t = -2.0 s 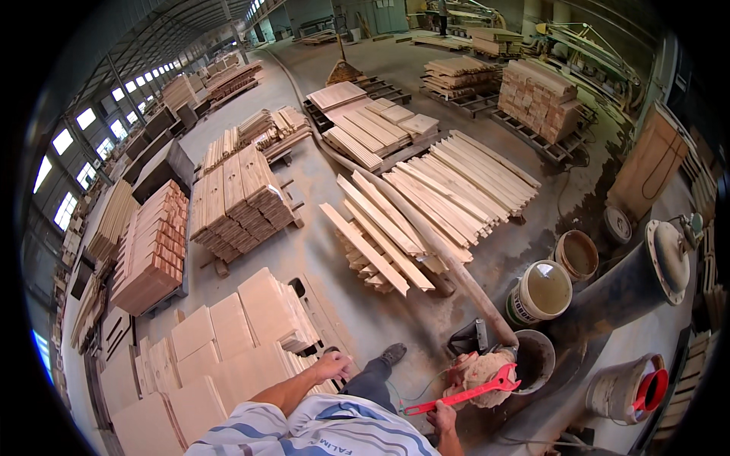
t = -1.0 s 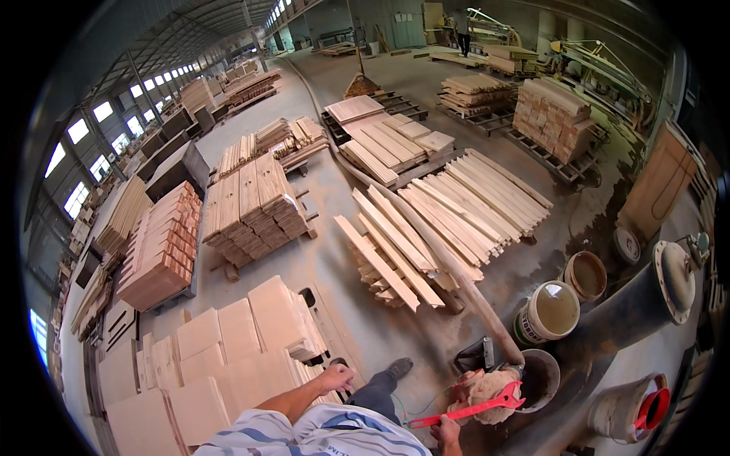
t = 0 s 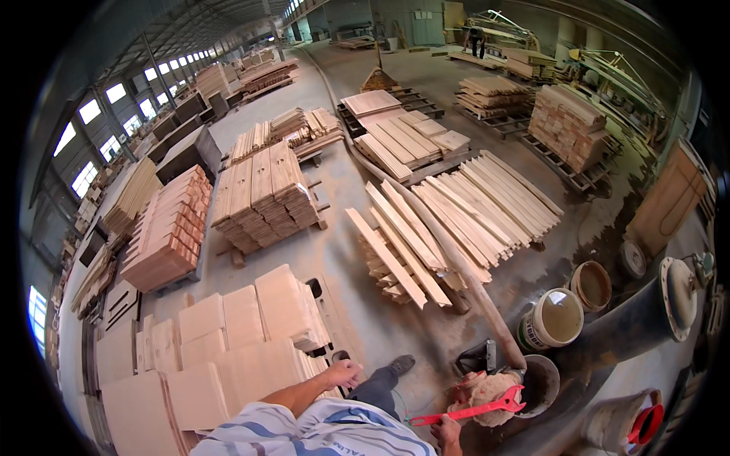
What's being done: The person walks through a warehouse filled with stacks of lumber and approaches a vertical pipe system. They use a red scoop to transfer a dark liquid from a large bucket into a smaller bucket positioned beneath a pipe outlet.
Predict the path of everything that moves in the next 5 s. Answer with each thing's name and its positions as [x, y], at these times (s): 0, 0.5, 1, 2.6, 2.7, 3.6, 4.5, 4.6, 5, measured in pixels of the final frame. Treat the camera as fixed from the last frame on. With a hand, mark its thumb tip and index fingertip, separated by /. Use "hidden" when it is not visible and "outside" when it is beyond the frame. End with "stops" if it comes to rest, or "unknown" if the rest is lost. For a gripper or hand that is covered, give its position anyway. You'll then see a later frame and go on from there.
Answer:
left hand: [363, 366]/[359, 372] [363, 367]/[359, 375] [364, 367]/[361, 374] [360, 347]/[355, 353] [359, 347]/[354, 353] [350, 397]/[347, 400] [392, 406]/[386, 410] [401, 401]/[394, 405] [398, 417]/[393, 420]
right hand: [444, 416]/[438, 419] [445, 415]/[439, 420] [443, 417]/[437, 420] [422, 414]/[415, 414] [422, 414]/[415, 415] outside outside outside outside

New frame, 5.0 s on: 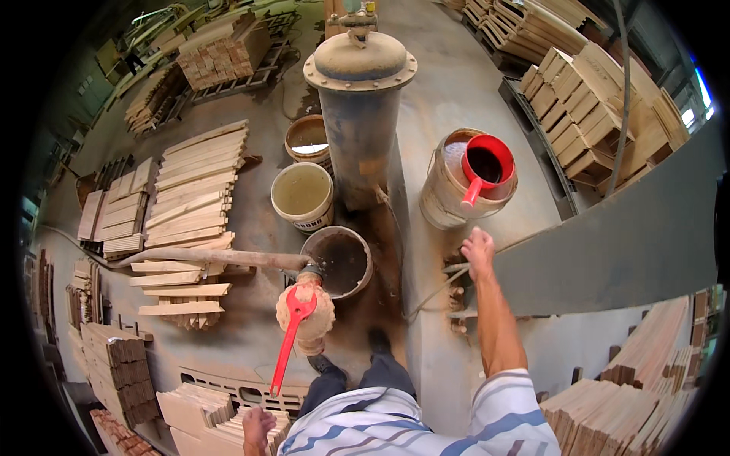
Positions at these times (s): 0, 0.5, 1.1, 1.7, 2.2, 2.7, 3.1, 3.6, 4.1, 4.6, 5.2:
red plastic scoop: [487, 163] [486, 162] [509, 142] [489, 139] [373, 203] [339, 246] [338, 258] [334, 252] [337, 252] [386, 197] [497, 161]
left hand: [256, 407]/[261, 410] [275, 429]/[282, 433] [274, 415]/[283, 419] [281, 418]/[286, 422] [284, 426]/[289, 430] [289, 450]/[294, 454] [284, 445]/[290, 450] [279, 435]/[288, 440] [291, 448]/[285, 447] [275, 402]/[280, 406] [274, 394]/[278, 395]
right hand: [475, 229]/[472, 233] [468, 189]/[468, 199] [510, 174]/[498, 174] [484, 178]/[482, 184] [402, 241]/[403, 242] [360, 275]/[362, 262] [349, 281]/[355, 273] [346, 278]/[346, 278] [354, 284]/[352, 281] [411, 248]/[405, 240] [499, 188]/[498, 190]

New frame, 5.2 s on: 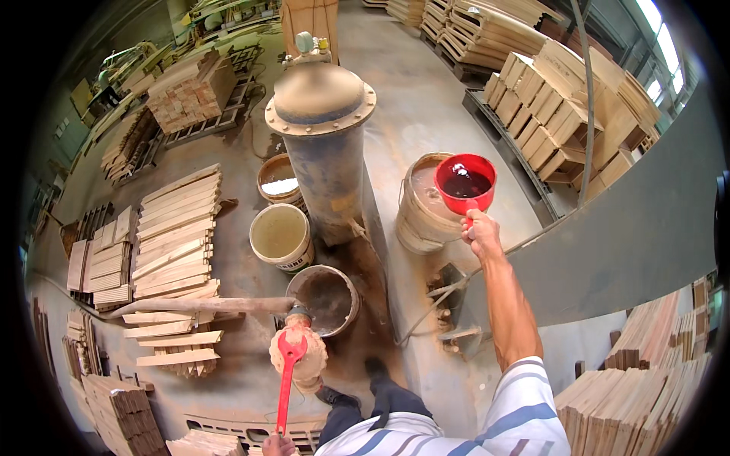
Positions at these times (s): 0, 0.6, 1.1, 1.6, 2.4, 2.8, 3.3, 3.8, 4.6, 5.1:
red plastic scoop: [465, 185] [491, 188] [496, 176] [501, 157] [481, 156] [403, 173] [336, 249] [330, 275] [339, 283] [339, 281]
left hand: [280, 434]/[284, 435] [277, 439]/[283, 440] [276, 437]/[284, 440] [277, 436]/[284, 441] [281, 442]/[286, 445] [286, 446]/[292, 448] [292, 454]/[302, 455] outside outside outside
right hand: [470, 213]/[469, 215] [487, 212]/[488, 213] [491, 206]/[498, 204] [492, 202]/[507, 188] [479, 202]/[486, 199] [431, 233]/[426, 231] [372, 277]/[372, 280] [354, 296]/[355, 297] [357, 311]/[366, 299] [359, 313]/[367, 298]

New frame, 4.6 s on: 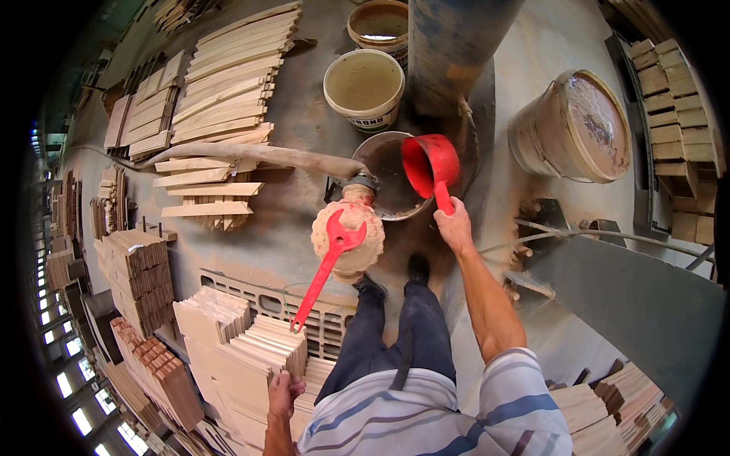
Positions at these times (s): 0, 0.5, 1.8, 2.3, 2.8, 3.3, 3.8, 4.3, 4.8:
red plastic scoop: [430, 166] [431, 163] [408, 170] [402, 163] [398, 170] [402, 172] [495, 130] [646, 139] [660, 158]
left hand: [285, 372]/[291, 376] [285, 367]/[290, 371] [290, 370]/[291, 368] [296, 378]/[303, 382] [295, 372]/[301, 374] [288, 364]/[292, 366] [291, 339]/[299, 342] [295, 329]/[302, 333] [292, 333]/[299, 334]
right hand: [441, 210]/[455, 197] [443, 213]/[456, 198] [422, 213]/[430, 197] [411, 203]/[418, 189] [412, 198]/[411, 198] [433, 210]/[428, 203] [528, 218]/[512, 198] [646, 186]/[639, 179] [650, 185]/[647, 188]

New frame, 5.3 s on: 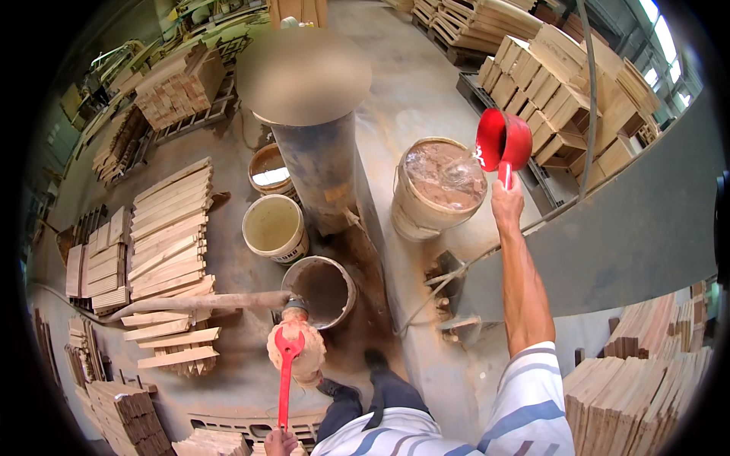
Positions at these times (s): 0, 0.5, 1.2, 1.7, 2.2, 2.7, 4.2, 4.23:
red plastic scoop: [503, 142] [487, 126] [372, 185] [331, 273] [326, 283] [323, 297] [314, 291] [314, 291]
left hand: [279, 430]/[286, 432] [278, 431]/[285, 433] [277, 440]/[283, 442] outside outside outside outside outside
right hand: [501, 181]/[508, 173] [489, 182]/[505, 168] [409, 235]/[406, 234] [350, 299]/[351, 302] [342, 301]/[343, 304] [347, 306]/[350, 312] [362, 306]/[359, 300] [365, 303]/[362, 297]

